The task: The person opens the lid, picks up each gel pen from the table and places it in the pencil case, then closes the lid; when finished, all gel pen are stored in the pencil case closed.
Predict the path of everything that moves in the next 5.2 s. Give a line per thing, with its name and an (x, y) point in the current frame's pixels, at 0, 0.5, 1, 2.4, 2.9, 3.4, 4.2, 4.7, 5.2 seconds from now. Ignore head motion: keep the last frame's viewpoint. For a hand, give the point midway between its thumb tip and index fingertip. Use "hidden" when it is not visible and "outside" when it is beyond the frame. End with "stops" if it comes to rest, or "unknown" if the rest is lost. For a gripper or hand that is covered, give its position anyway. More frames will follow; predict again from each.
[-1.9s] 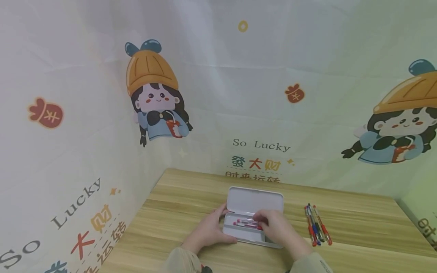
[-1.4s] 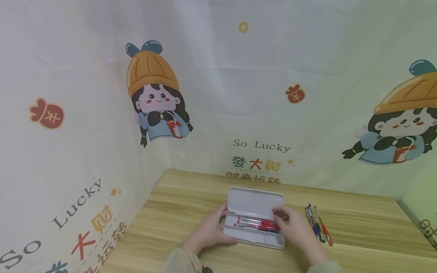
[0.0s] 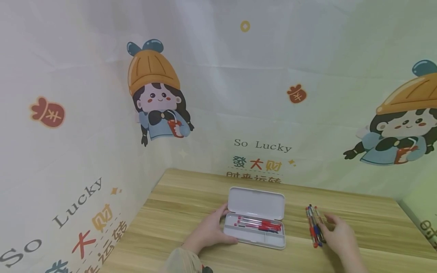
red gel pen: (322, 222) (324, 224) (325, 223) (291, 203) (270, 209) (261, 216) (257, 221) stops
right hand: (310, 213) (313, 219) (315, 220) (282, 203) (264, 208) (255, 214) (250, 216) (258, 210) (284, 206)

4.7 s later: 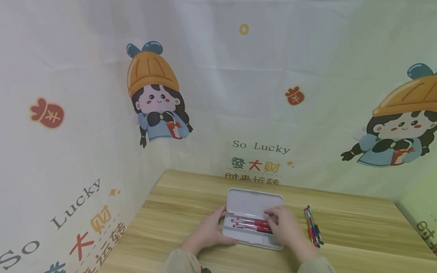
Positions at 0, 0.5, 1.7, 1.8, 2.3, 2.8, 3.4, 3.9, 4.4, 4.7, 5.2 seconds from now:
black gel pen: (316, 227) hidden (315, 226) (315, 226) (315, 226) (312, 218) (292, 207) (273, 205) (255, 219) (253, 224) (252, 224)
right hand: (256, 211) (282, 207) (304, 221) (303, 221) (305, 221) (302, 215) (283, 205) (268, 205) (252, 216) (248, 219) (248, 218)

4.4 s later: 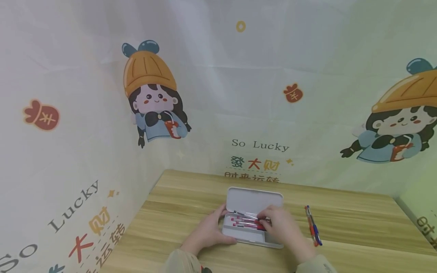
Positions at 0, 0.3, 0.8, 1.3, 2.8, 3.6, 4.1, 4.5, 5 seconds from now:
blue gel pen: (315, 225) (315, 225) (315, 225) (315, 225) (314, 224) (314, 225) (308, 217) (300, 210) (281, 205)
right hand: (251, 214) (248, 218) (247, 216) (265, 207) (300, 217) (301, 221) (296, 213) (288, 208) (271, 202)

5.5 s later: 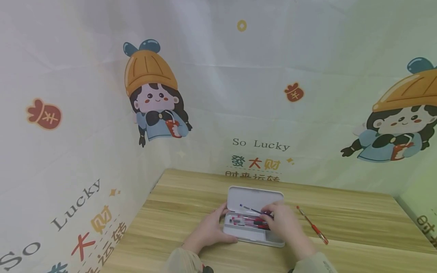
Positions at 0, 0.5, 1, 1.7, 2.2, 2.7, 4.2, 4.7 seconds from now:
blue gel pen: (261, 212) (253, 220) (252, 223) stops
red gel pen: (313, 225) (313, 225) (313, 225) (313, 225) (313, 225) (313, 225) (307, 213) (294, 203)
right hand: (253, 209) (245, 217) (244, 218) (271, 205) (291, 204) (300, 209) (296, 211) (283, 201)

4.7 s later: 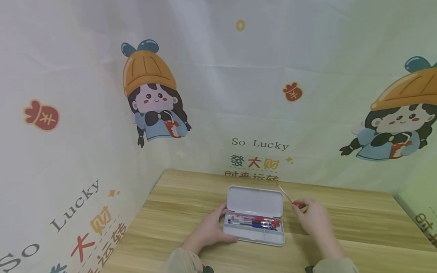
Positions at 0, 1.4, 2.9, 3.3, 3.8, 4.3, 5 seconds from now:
white hinged pencil case: (254, 216) (254, 216) (253, 217) (254, 218) (253, 222) (254, 226) (253, 227)
red gel pen: (294, 202) (252, 220) (254, 222) (254, 222) (254, 222) hidden hidden
right hand: (282, 200) (246, 218) (260, 183) (260, 191) (260, 202) (260, 216) (258, 230)

